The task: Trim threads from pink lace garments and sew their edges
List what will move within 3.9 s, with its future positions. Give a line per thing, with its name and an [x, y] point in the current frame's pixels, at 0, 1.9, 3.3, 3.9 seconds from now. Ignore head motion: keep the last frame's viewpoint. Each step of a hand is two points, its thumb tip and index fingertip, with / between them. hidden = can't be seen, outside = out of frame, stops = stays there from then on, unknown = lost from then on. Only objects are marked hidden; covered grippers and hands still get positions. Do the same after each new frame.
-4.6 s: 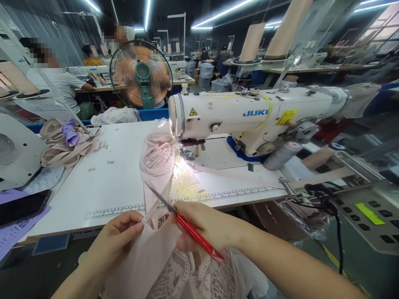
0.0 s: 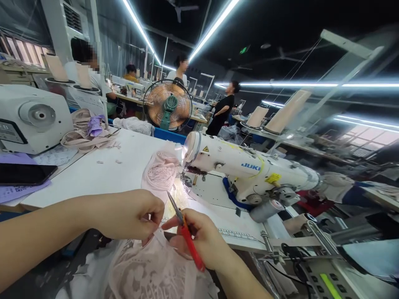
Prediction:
red and orange handled scissors: [183, 224] [185, 238] [185, 230] [183, 243]
pink lace bra: [153, 270] [160, 258] [157, 261] [152, 283]
left hand: [146, 232]/[154, 236] [161, 221]/[149, 232] [155, 223]/[144, 233] [149, 246]/[141, 255]
right hand: [165, 243]/[171, 233] [181, 267]/[189, 254] [182, 251]/[194, 245] [177, 271]/[202, 253]

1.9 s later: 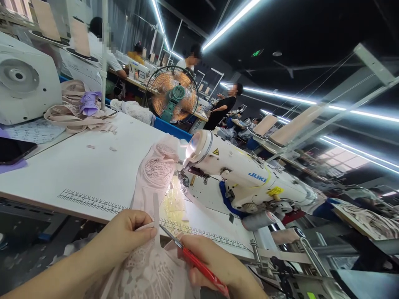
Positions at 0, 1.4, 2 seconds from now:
red and orange handled scissors: [182, 248] [183, 238] [181, 256]
pink lace bra: [153, 272] [149, 277] outside
left hand: [159, 229]/[143, 239] [153, 232]/[137, 241] [146, 266]/[133, 272]
right hand: [176, 283]/[185, 265] [177, 263]/[192, 257] [173, 290]/[202, 270]

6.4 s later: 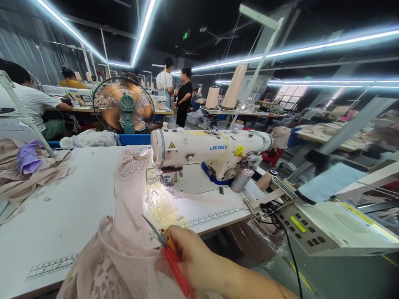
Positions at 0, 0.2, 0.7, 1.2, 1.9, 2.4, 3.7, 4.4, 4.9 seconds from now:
red and orange handled scissors: [166, 245] [152, 258] [158, 271] [127, 245] [119, 245] [116, 249] [136, 290] [146, 266] [196, 216]
pink lace bra: [118, 270] [128, 279] outside outside outside outside outside outside outside
right hand: [159, 275]/[170, 255] [150, 297]/[161, 269] [170, 281]/[169, 269] [143, 256]/[149, 245] [133, 258]/[143, 243] [133, 262]/[140, 246] outside outside [188, 230]/[196, 234]

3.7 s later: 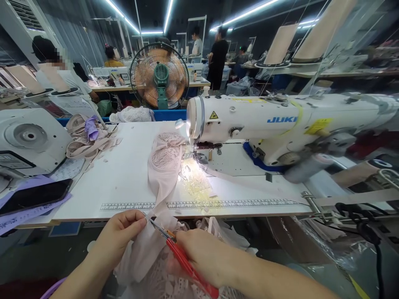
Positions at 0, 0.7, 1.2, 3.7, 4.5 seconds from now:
red and orange handled scissors: [171, 241] [181, 227] [238, 196] [219, 235] [228, 199]
pink lace bra: [159, 264] [179, 268] [196, 260] [180, 266] [212, 262]
right hand: [169, 270]/[181, 265] [179, 266]/[180, 259] [227, 208]/[236, 214] [211, 241]/[229, 239] [205, 225]/[211, 209]

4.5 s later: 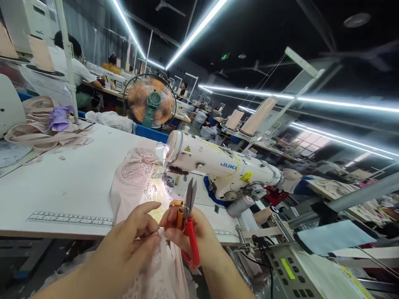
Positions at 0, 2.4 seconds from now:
red and orange handled scissors: [186, 216] [164, 246]
pink lace bra: [162, 272] [138, 277]
left hand: [156, 229]/[160, 208] [149, 233]/[137, 243]
right hand: [165, 236]/[171, 224] [155, 261]/[166, 266]

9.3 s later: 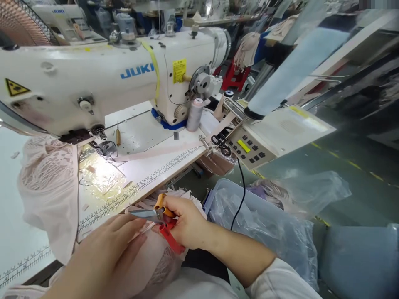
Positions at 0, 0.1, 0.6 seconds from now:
left hand: [142, 238]/[143, 232] [148, 233]/[152, 238] [141, 228]/[144, 227]
right hand: [151, 233]/[166, 221] [147, 237]/[163, 220] [140, 234]/[152, 218]

